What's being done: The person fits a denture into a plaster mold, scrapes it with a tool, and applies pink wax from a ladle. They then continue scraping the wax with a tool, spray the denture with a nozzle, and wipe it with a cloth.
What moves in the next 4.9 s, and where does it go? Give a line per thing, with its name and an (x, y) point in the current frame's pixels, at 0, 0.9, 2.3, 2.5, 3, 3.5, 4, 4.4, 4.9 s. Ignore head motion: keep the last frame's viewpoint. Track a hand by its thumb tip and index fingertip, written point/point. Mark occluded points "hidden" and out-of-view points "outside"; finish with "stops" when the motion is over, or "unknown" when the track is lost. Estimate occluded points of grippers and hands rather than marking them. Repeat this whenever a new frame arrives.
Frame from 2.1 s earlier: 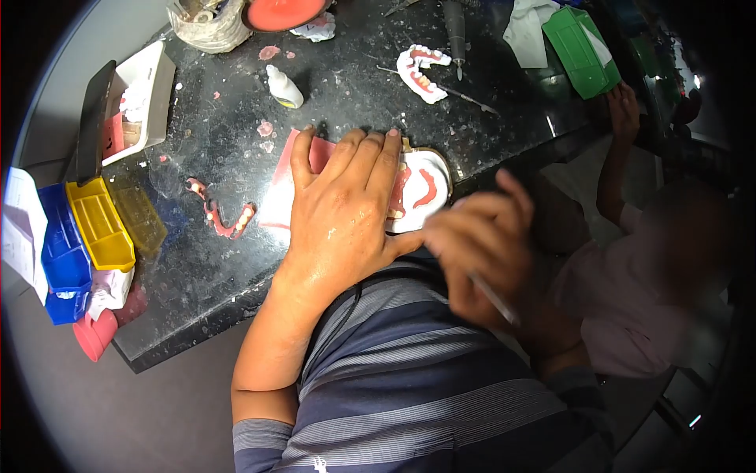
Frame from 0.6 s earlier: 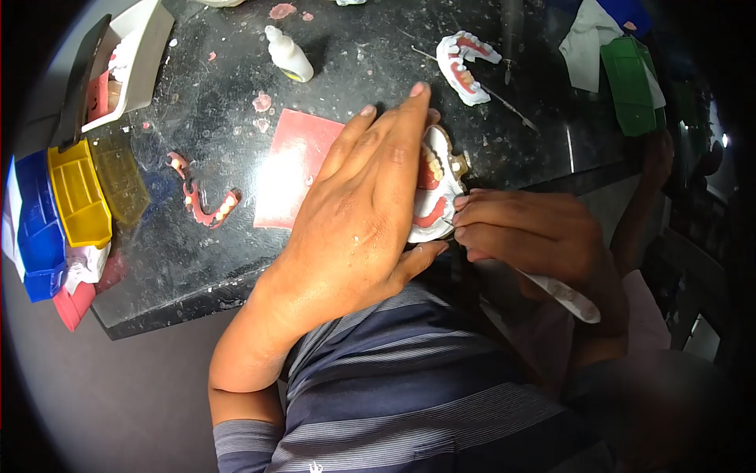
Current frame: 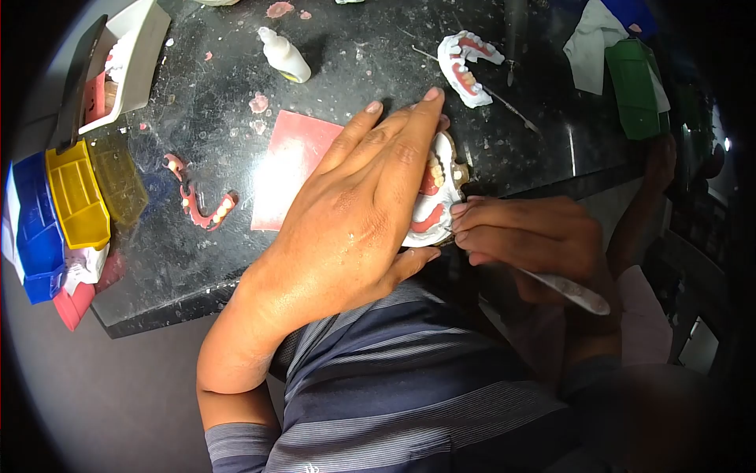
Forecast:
brass flask with plaster mold and denture: (433, 192) (433, 197) (431, 201) (430, 199) (429, 203) (429, 202) (431, 202) (432, 207) (414, 229)
metal scalpel: (548, 280) (546, 271) (540, 275) (530, 299) (547, 274) (529, 305) (525, 281) (550, 252) (504, 278)
left hand: (421, 246)/(445, 96) (419, 246)/(450, 99) (423, 244)/(449, 98) (422, 244)/(450, 98) (420, 244)/(454, 103) (416, 245)/(459, 104) (423, 249)/(463, 108) (431, 255)/(434, 125) (431, 278)/(397, 174)
right hand: (470, 265)/(470, 241) (470, 258)/(472, 238) (465, 268)/(469, 242) (454, 275)/(458, 251) (480, 250)/(477, 234) (461, 260)/(456, 255) (480, 236)/(480, 226) (527, 221)/(527, 205) (472, 235)/(484, 219)

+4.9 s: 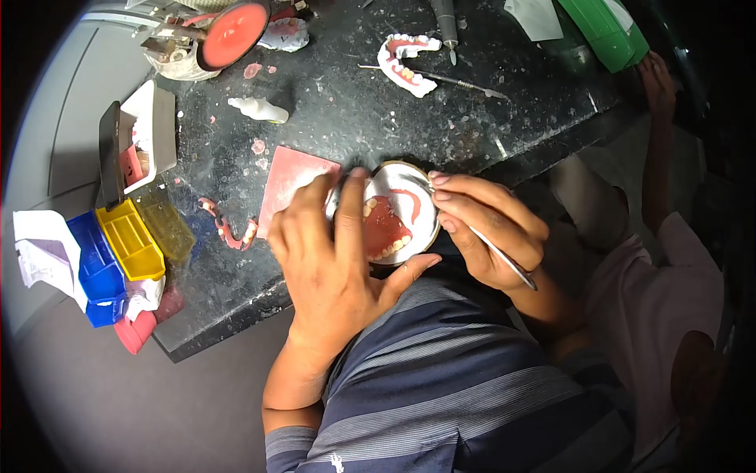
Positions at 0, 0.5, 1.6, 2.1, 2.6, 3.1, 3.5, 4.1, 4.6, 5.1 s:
metal scalpel: (484, 240) (487, 224) (486, 212) (479, 215) (482, 212) (476, 206) (478, 202) (484, 221) (480, 223) (471, 222)
left hand: (427, 258)/(358, 172) (431, 260)/(410, 195) (430, 261)/(405, 207) (430, 264)/(399, 206) (434, 262)/(403, 213) (429, 268)/(399, 223) (429, 270)/(401, 223) (431, 267)/(399, 217) (429, 270)/(396, 227) (432, 270)/(401, 205)
right hand: (445, 207)/(444, 188) (443, 204)/(438, 189) (445, 202)/(442, 183) (436, 205)/(435, 188) (438, 210)/(434, 195) (439, 209)/(434, 194) (438, 208)/(434, 190) (448, 220)/(444, 205) (443, 218)/(440, 205) (436, 222)/(432, 201)

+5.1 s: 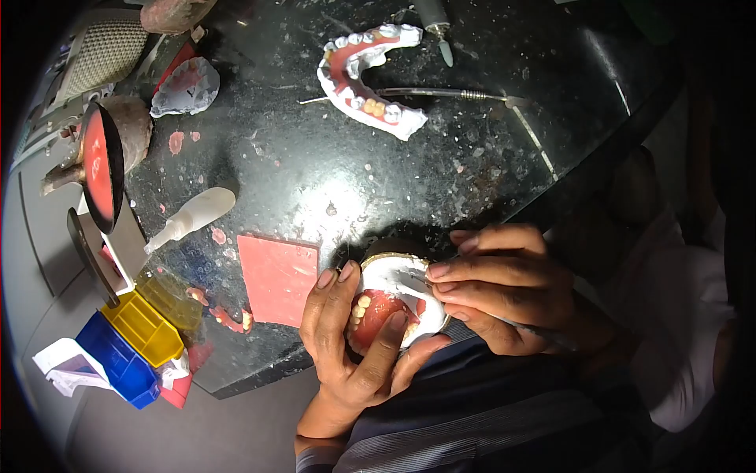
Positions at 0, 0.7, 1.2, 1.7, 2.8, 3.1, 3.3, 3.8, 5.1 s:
brass flask with plaster mold and denture: (393, 302) (395, 299) (385, 279) (338, 291) (339, 299) (341, 297) stops
metal scalpel: (491, 316) (490, 319) (530, 316) (575, 311) (307, 277) (315, 273) (337, 277) (410, 283) (414, 248)
left hand: (447, 346)/(399, 310) (443, 348)/(398, 312) (420, 335)/(352, 285) (408, 359)/(332, 343) (406, 324)/(274, 296) (408, 326)/(274, 295) (408, 327)/(275, 294) (409, 326)/(276, 291) (406, 328)/(270, 284)
right hand: (447, 311)/(440, 297) (442, 306)/(430, 283) (523, 307)/(498, 230) (555, 286)/(528, 250) (348, 337)/(318, 289) (359, 317)/(326, 286) (361, 305)/(326, 274) (353, 295)/(329, 271) (343, 272)/(337, 258)

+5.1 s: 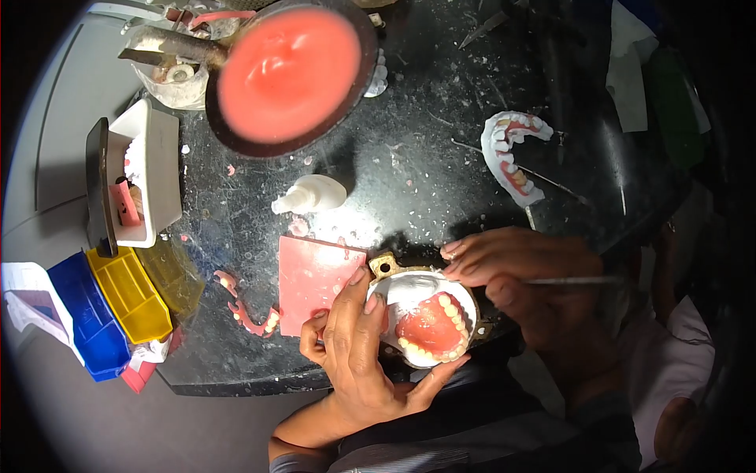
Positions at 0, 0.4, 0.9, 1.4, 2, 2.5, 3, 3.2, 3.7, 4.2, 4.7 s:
metal scalpel: (543, 281) (555, 266) (552, 251) (571, 230) (407, 404) (277, 368) (166, 236) (149, 236) (118, 279) (128, 352) (138, 374)
ladle of pink wax: (289, 76) (289, 76) (289, 76) (289, 76) (289, 76) (289, 76) (289, 76) (326, 44) (180, 250) (202, 346) (220, 374)
plastic-wrapped jar: (175, 80) (175, 80) (175, 80) (175, 80) (175, 80) (175, 80) (175, 80) (175, 80) (166, 132) (200, 251) (192, 242)
thin pink stick: (220, 18) (220, 18) (220, 18) (220, 18) (220, 18) (220, 18) (220, 18) (220, 18) (216, 102) (285, 226) (281, 248)
left hand: (452, 359)/(372, 292) (427, 374)/(397, 351) outside outside (409, 397)/(418, 375) (259, 376)/(233, 387) (158, 230)/(159, 198) (142, 231)/(163, 204) (144, 276)/(139, 282) (151, 363)/(154, 344) (163, 386)/(160, 361)
right hand: (480, 292)/(465, 281) (523, 261)/(482, 270) (548, 246)/(502, 213) (563, 216)/(516, 196) (450, 425)/(394, 436) (295, 367)/(294, 329) (454, 23)/outside (321, 16)/(338, 18) (141, 110)/(152, 64) (224, 282)/(204, 251) (236, 332)/(218, 289)

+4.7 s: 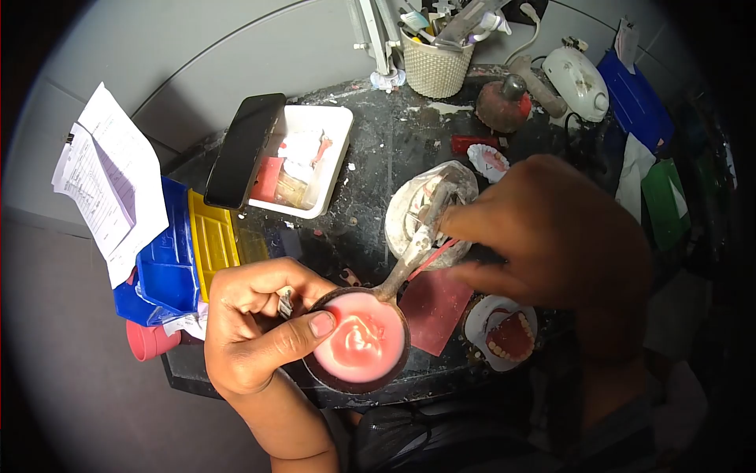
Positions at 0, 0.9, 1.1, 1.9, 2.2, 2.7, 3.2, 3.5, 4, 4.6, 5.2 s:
metal scalpel: (285, 304) (280, 289) (288, 287) (295, 288) (311, 298) (406, 328) (435, 323) (437, 309) (365, 236) (331, 204) (286, 227)
ladle of pink wax: (357, 339) (353, 324) (359, 325) (371, 325) (387, 331) (461, 346) (472, 346) (475, 337) (414, 266) (380, 209) (384, 205)
plastic-wrapped jar: (425, 216) (426, 219) (427, 219) (422, 206) (421, 204) (435, 206) (436, 193) (444, 196) (431, 155) (410, 122) (412, 126)
thin pink stick: (432, 258) (445, 167) (459, 172) (463, 180) (464, 177) (457, 185) (476, 203) (471, 210) (455, 161) hidden hidden
left hand: (323, 321)/(331, 297) (320, 305)/(328, 284) (326, 308)/(332, 286) (337, 310)/(341, 280) (355, 320)/(353, 298) (445, 358)/(423, 324) (455, 347)/(436, 324) (459, 337)/(443, 311) (398, 257)/(389, 237) (357, 198)/(356, 185) (278, 188)/(329, 197)
right hand: (459, 270)/(463, 240) (466, 196)/(474, 180) (494, 190)/(507, 174) (456, 257)/(452, 236) (443, 246)/(456, 238) (469, 208)/(469, 207) (454, 215)/(462, 215) (468, 200)/(472, 199) (550, 230)/(548, 235) (556, 229)/(542, 202) (518, 233)/(524, 214)

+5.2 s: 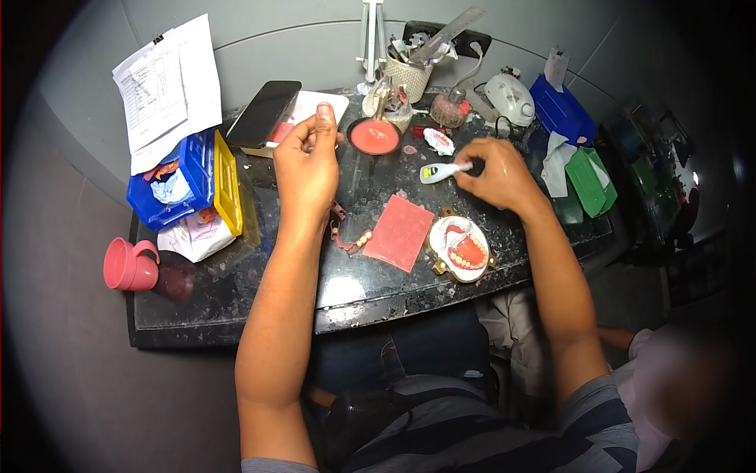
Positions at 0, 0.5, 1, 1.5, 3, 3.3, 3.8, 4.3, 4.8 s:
metal scalpel: (313, 138) (355, 174) (400, 214) (442, 254) (481, 309) (483, 302) (531, 257) (549, 268) (538, 246)
small white nozzle bottle: (441, 173) (403, 152) stops
left hand: (324, 103)/(341, 129) (300, 96)/(321, 109) (354, 155)/(385, 154) (442, 257)/(447, 255) (478, 316)/(489, 314) (482, 309)/(484, 310) (492, 293)/(464, 230) (454, 290)/(447, 214) (472, 292)/(451, 213)
right hand: (461, 177)/(464, 165) (431, 136)/(433, 128) (487, 189)/(480, 172) (467, 233)/(461, 229) (501, 292)/(492, 296) (498, 291)/(491, 294) (540, 249)/(533, 248) (555, 245)/(547, 233) (536, 246)/(518, 238)

